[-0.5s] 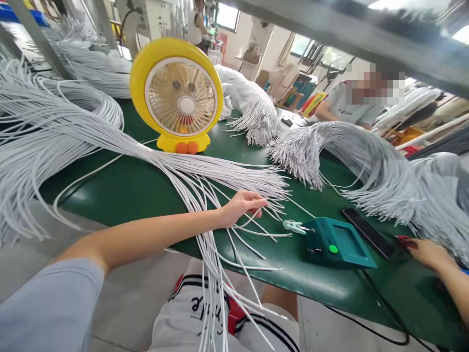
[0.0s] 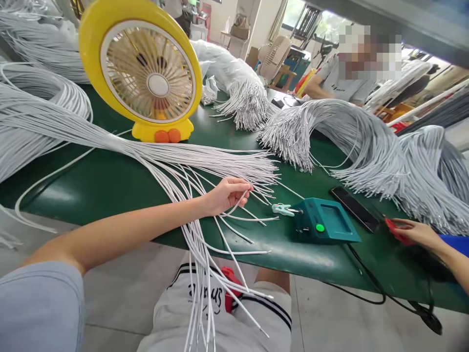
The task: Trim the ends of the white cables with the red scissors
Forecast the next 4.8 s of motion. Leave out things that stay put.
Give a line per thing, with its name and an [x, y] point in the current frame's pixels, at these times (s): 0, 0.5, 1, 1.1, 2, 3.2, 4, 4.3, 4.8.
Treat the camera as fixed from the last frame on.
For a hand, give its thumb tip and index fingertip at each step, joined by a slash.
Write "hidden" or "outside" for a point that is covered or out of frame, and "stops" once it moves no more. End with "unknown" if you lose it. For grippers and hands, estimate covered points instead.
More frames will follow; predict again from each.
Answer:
red scissors: [396, 229] [342, 230] [260, 203] [257, 205] [254, 206] [360, 238] [380, 256] [362, 228] [362, 228]
white cable: [234, 206] [226, 208] [228, 204] [228, 204] [229, 207] [230, 208] [234, 213] [237, 210] [258, 230]
left hand: [252, 185]/[252, 189] [249, 182]/[248, 188] [248, 180]/[247, 184] [249, 180]/[248, 184] [251, 186]/[245, 192] [253, 184]/[253, 189] [256, 191]/[254, 195] [256, 196]/[257, 198] [263, 226]/[257, 233]
right hand: [388, 216]/[399, 219] [364, 218]/[337, 210] [255, 203]/[251, 198] [254, 204]/[249, 200] [249, 205]/[240, 202] [353, 232]/[349, 216] [379, 241]/[369, 234] [273, 203]/[265, 195] [242, 211]/[236, 204]

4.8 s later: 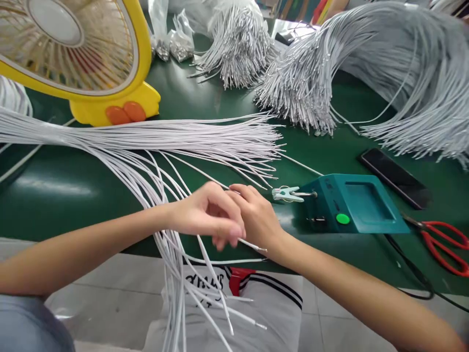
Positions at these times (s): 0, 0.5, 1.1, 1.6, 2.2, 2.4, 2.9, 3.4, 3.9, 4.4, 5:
white cable: [209, 176] [235, 173] [205, 188] [225, 193] [220, 193] [221, 192] [223, 191] [234, 198] [223, 236] hidden hidden
left hand: [246, 237]/[240, 242] [226, 172]/[234, 170] [244, 215]/[245, 218] [246, 184]/[241, 189] [241, 177]/[239, 185] [241, 177]/[238, 185] [244, 182]/[237, 186] [246, 202]/[239, 204] [239, 225]/[235, 235] [237, 215]/[232, 215] [232, 178]/[225, 179]
right hand: [231, 203]/[224, 193] [221, 248]/[206, 264] [211, 242]/[199, 250] [213, 242]/[199, 250] [213, 242]/[199, 251] [213, 242]/[199, 251] [213, 242]/[199, 251] [213, 241]/[198, 252] [224, 231]/[214, 243] [219, 232]/[205, 243] [219, 233]/[193, 238]

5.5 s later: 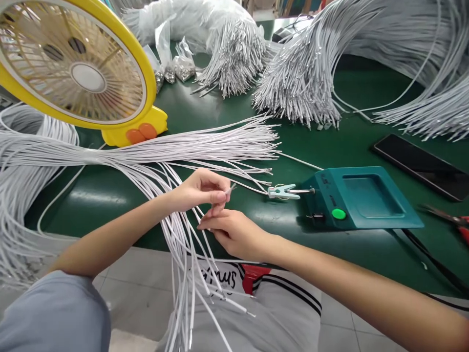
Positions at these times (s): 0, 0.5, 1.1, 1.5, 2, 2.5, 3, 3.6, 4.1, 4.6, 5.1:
white cable: [226, 193] [217, 197] [214, 195] [213, 196] [212, 196] [212, 194] [212, 195] [212, 196] [211, 200] [211, 196] [212, 193]
left hand: [229, 196]/[225, 203] [230, 187]/[230, 192] [229, 181]/[230, 187] [228, 179]/[229, 189] [227, 181]/[227, 188] [226, 178]/[226, 184] [227, 179]/[226, 184] [225, 183]/[225, 189] [228, 194]/[226, 193] [225, 185]/[224, 188] [224, 178]/[225, 187]
right hand: [215, 228]/[196, 230] [213, 228]/[200, 231] [212, 224]/[201, 229] [216, 221]/[202, 229] [212, 225]/[203, 227] [233, 204]/[240, 201] [234, 208]/[236, 202] [232, 211]/[229, 204] [225, 216]/[221, 211] [226, 218]/[220, 212] [228, 219]/[220, 213]

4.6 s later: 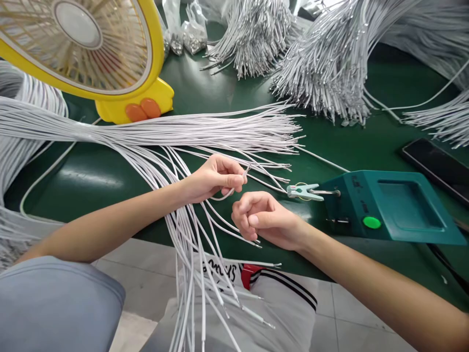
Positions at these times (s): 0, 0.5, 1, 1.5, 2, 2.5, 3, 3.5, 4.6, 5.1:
white cable: [229, 193] [230, 189] [242, 240] hidden hidden hidden hidden hidden hidden hidden
white cable: hidden hidden hidden [241, 171] [245, 210] [234, 204] [236, 205] [255, 224] hidden hidden
white cable: hidden hidden hidden hidden hidden hidden hidden hidden [236, 165] [250, 216]
left hand: [249, 182]/[244, 184] [248, 173]/[245, 183] [252, 267]/[247, 267] [235, 168]/[241, 173] [253, 212]/[255, 214] [260, 195]/[253, 201] [257, 196]/[251, 205] [259, 234]/[251, 232] [224, 165]/[227, 170] [258, 215]/[243, 221]
right hand: [250, 222]/[242, 213] [252, 223]/[242, 214] [241, 198]/[229, 204] [225, 236]/[211, 239] [224, 237]/[216, 238] [223, 236]/[209, 239] [223, 237]/[210, 238] [276, 241]/[257, 246] [226, 226]/[223, 229] [228, 225]/[225, 224]

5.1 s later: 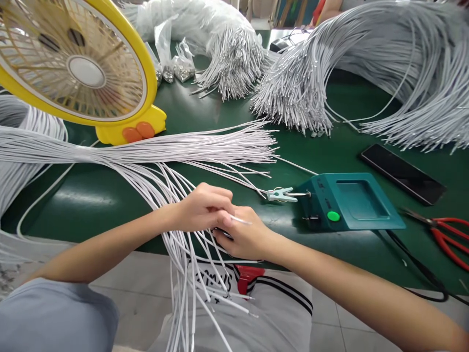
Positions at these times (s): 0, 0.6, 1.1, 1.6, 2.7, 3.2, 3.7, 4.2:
white cable: [232, 216] [218, 201] [218, 202] [217, 203] [217, 235] hidden hidden hidden
white cable: hidden hidden hidden hidden hidden hidden [230, 173] [229, 188]
left hand: [236, 213]/[227, 222] [234, 186]/[235, 194] [234, 189]/[231, 192] [234, 190]/[232, 194] [224, 237]/[218, 241] [225, 195]/[233, 197] [225, 180]/[228, 181] [223, 180]/[227, 183]
right hand: [217, 228]/[214, 228] [215, 226]/[213, 231] [217, 228]/[212, 232] [217, 228]/[213, 232] [226, 232]/[219, 236] [219, 234]/[215, 238] [215, 247]/[211, 252] [215, 247]/[211, 251]

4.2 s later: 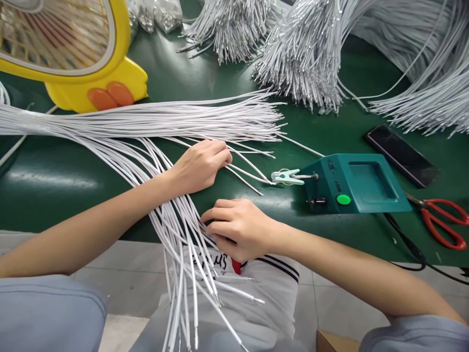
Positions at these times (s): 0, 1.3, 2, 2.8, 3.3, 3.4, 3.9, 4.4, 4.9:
white cable: [230, 169] [237, 187] [215, 193] hidden hidden hidden hidden hidden hidden
white cable: hidden [231, 167] [236, 173] [239, 180] [239, 173] [240, 176] [226, 196] stops
white cable: hidden [245, 156] [245, 156] [245, 156] [245, 156] [245, 156] [242, 158] [246, 197] [244, 173]
left hand: [224, 160]/[227, 165] [242, 188]/[239, 195] [232, 168]/[240, 168] [238, 179]/[238, 188] [241, 176]/[236, 182] [243, 182]/[238, 186] [230, 165]/[242, 158] [237, 192]/[246, 188] [240, 179]/[244, 182]
right hand: [216, 234]/[210, 237] [216, 235]/[210, 236] [224, 212]/[218, 210] [216, 225]/[216, 229] stops

